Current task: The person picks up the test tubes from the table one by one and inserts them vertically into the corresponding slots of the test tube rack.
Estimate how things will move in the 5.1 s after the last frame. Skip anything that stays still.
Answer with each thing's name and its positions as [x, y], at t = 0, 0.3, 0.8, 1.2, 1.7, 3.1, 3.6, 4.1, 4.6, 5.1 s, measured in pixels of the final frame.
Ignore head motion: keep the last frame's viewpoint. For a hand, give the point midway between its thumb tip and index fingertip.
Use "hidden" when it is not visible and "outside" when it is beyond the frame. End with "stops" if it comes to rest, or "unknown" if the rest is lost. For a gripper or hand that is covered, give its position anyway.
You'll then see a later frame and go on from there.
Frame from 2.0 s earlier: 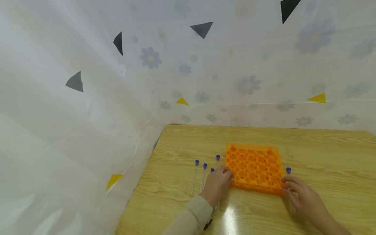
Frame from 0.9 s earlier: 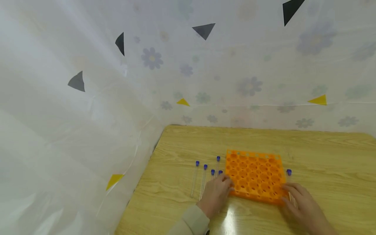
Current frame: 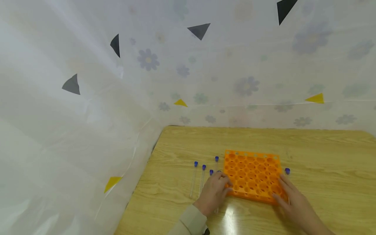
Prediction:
clear test tube with blue cap: [193, 180] [193, 180] [193, 180] [193, 180] [193, 180] [193, 180] [195, 177] [195, 176] [195, 171] [202, 157]

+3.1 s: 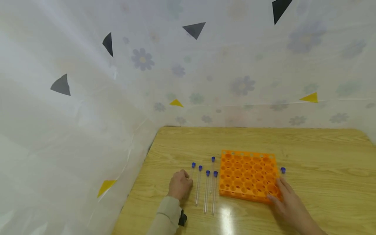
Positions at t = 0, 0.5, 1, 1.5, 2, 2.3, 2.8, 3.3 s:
clear test tube with blue cap: [192, 180] [192, 180] [192, 179] [192, 173] [199, 159] [205, 154] [212, 147] [216, 146]
left hand: [191, 180] [191, 181] [190, 179] [191, 172] [198, 160] [204, 154] [213, 147] [219, 145]

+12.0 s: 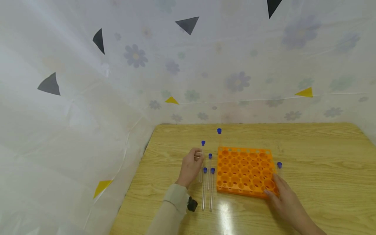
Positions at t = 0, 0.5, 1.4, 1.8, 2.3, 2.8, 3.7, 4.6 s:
clear test tube with blue cap: [201, 161] [206, 155] [211, 150] [216, 149] [218, 150] stops
left hand: [205, 153] [209, 148] [217, 142] [221, 142] [222, 143] [223, 145] stops

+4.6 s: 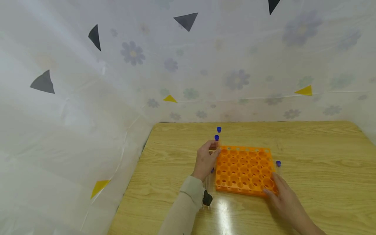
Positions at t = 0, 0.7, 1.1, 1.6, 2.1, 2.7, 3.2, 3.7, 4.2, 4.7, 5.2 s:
clear test tube with blue cap: [203, 206] [203, 206] [203, 206] [203, 206] [203, 206] [204, 190] [203, 190] [200, 189] [201, 180] [203, 170] [206, 158]
left hand: [223, 146] [205, 149] [200, 162] [201, 173] [203, 177] [204, 180] [203, 182] [201, 180] [202, 171] [204, 159] [207, 147]

